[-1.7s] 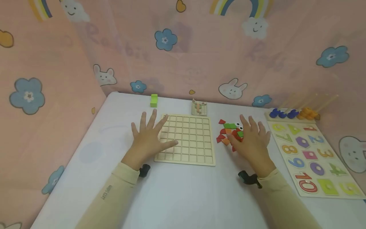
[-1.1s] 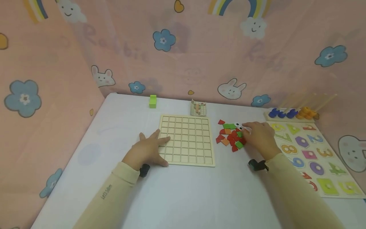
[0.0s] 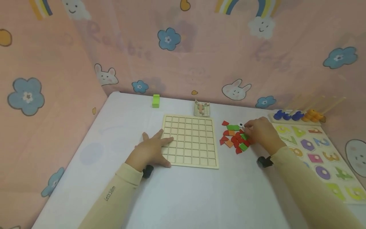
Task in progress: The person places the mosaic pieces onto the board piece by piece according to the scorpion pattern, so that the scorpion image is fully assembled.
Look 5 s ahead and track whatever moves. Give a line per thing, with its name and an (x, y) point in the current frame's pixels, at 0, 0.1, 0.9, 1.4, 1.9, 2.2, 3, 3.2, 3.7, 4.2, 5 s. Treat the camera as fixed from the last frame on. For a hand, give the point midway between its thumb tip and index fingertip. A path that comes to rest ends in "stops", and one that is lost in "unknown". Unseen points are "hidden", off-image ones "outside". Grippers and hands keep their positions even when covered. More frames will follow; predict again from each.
white eye tile: (244, 128) (247, 122) (198, 119) (197, 120) stops
white eye tile: (241, 125) (241, 125) (241, 125) (241, 125) (241, 125) hidden hidden hidden (228, 116) (183, 118) hidden
right hand: (249, 128) (249, 122) (201, 121) (200, 123) (201, 121) (218, 115) (245, 129) (245, 129) (228, 119) (186, 119) (190, 125)

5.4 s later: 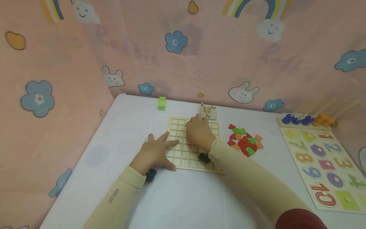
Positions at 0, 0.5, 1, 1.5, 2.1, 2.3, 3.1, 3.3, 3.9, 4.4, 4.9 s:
green square tile: hidden hidden hidden (241, 130) (238, 123) (224, 122) (207, 130) stops
right hand: (196, 130) (196, 122) (244, 124) (248, 130) (244, 127) (232, 126) (214, 132) (214, 132) (234, 121) (245, 133) (246, 132)

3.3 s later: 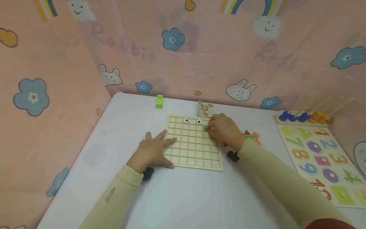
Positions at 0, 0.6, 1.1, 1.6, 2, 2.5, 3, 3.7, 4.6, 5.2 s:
green square tile: (234, 128) (234, 128) (234, 128) (236, 126) (235, 126) (212, 114) (178, 126) stops
right hand: (212, 130) (231, 119) (243, 131) (243, 129) (243, 129) (218, 119) (184, 127) (186, 126) (257, 140) (253, 138)

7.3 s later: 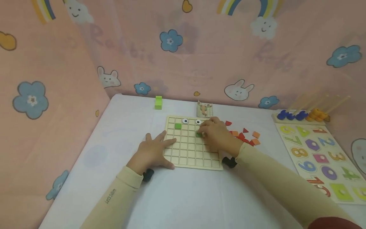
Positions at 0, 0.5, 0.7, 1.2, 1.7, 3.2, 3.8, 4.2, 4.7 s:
green square tile: (247, 147) (247, 147) (247, 147) (251, 152) (253, 148) (184, 132) stops
right hand: (207, 132) (245, 136) (252, 148) (257, 160) (256, 153) (191, 133) (254, 131) (264, 140) (263, 135)

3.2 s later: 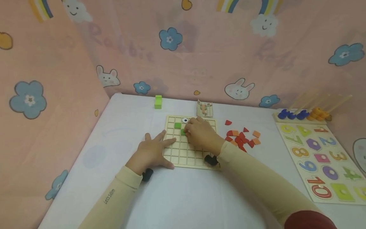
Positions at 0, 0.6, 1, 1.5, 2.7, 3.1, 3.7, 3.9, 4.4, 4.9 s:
orange square tile: (256, 134) (258, 135) (259, 135) (260, 131) (191, 126) stops
right hand: (191, 133) (254, 130) (265, 140) (264, 135) (197, 127) (197, 128) (209, 121) (229, 124) (240, 133) (239, 132)

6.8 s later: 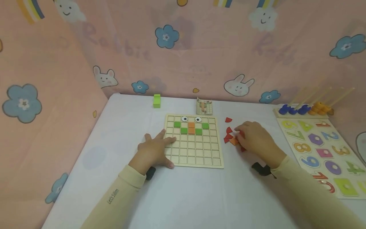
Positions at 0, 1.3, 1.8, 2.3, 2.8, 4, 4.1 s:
orange square tile: hidden (214, 132) (191, 137) stops
orange square tile: (234, 141) (234, 141) (234, 141) (234, 141) hidden (229, 144) (221, 142)
right hand: (240, 133) (218, 134) (198, 141) (198, 140) (210, 131) (234, 148) (227, 146)

